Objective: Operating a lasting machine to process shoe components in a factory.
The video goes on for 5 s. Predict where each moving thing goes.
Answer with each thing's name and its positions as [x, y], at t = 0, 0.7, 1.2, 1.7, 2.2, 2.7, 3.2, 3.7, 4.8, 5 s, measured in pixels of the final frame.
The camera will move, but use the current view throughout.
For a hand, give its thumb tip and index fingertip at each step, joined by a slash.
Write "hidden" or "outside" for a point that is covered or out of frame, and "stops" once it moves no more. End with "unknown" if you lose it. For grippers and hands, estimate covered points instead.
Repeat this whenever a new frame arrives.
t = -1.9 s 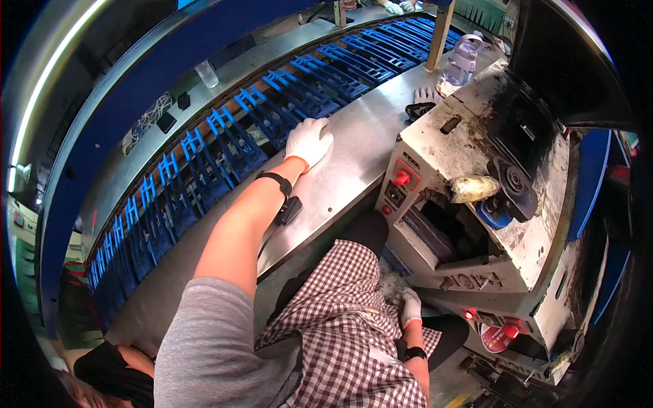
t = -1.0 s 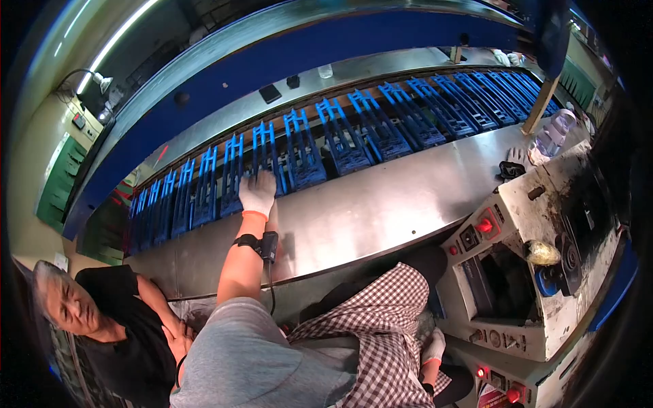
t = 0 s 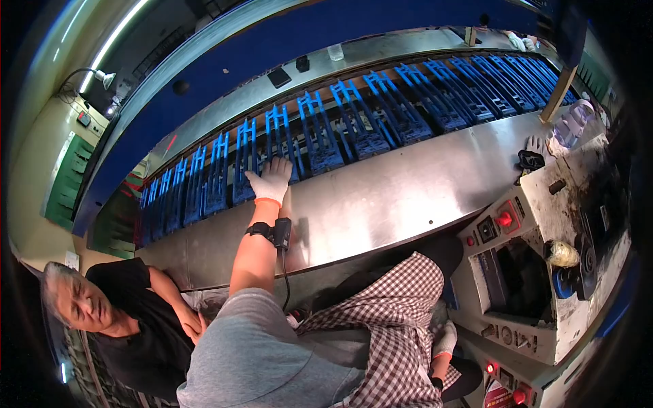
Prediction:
left hand: [244, 171]/[267, 159] [245, 169]/[268, 158] [246, 168]/[268, 157] [244, 167]/[267, 154] [244, 168]/[266, 157] [259, 159]/[275, 151] [291, 149]/[295, 144] [313, 159]/[314, 155] [275, 115]/[252, 113] [300, 141]/[277, 130]

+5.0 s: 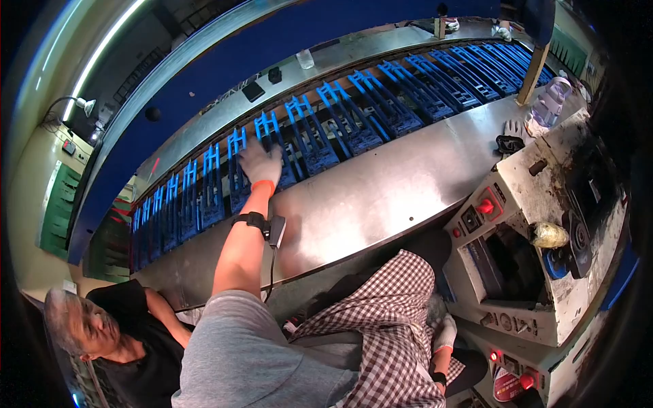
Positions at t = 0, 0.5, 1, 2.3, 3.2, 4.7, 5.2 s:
left hand: [278, 152]/[255, 143] [295, 169]/[281, 159] [295, 169]/[283, 159] [292, 170]/[285, 162] [424, 226]/[436, 185] [432, 219]/[443, 192] [432, 219]/[442, 193]
right hand: [447, 317]/[446, 313] [447, 315]/[447, 311] [448, 314]/[447, 310] [445, 317]/[444, 312] [476, 380]/[480, 378] [456, 382]/[454, 371] [461, 376]/[461, 371]

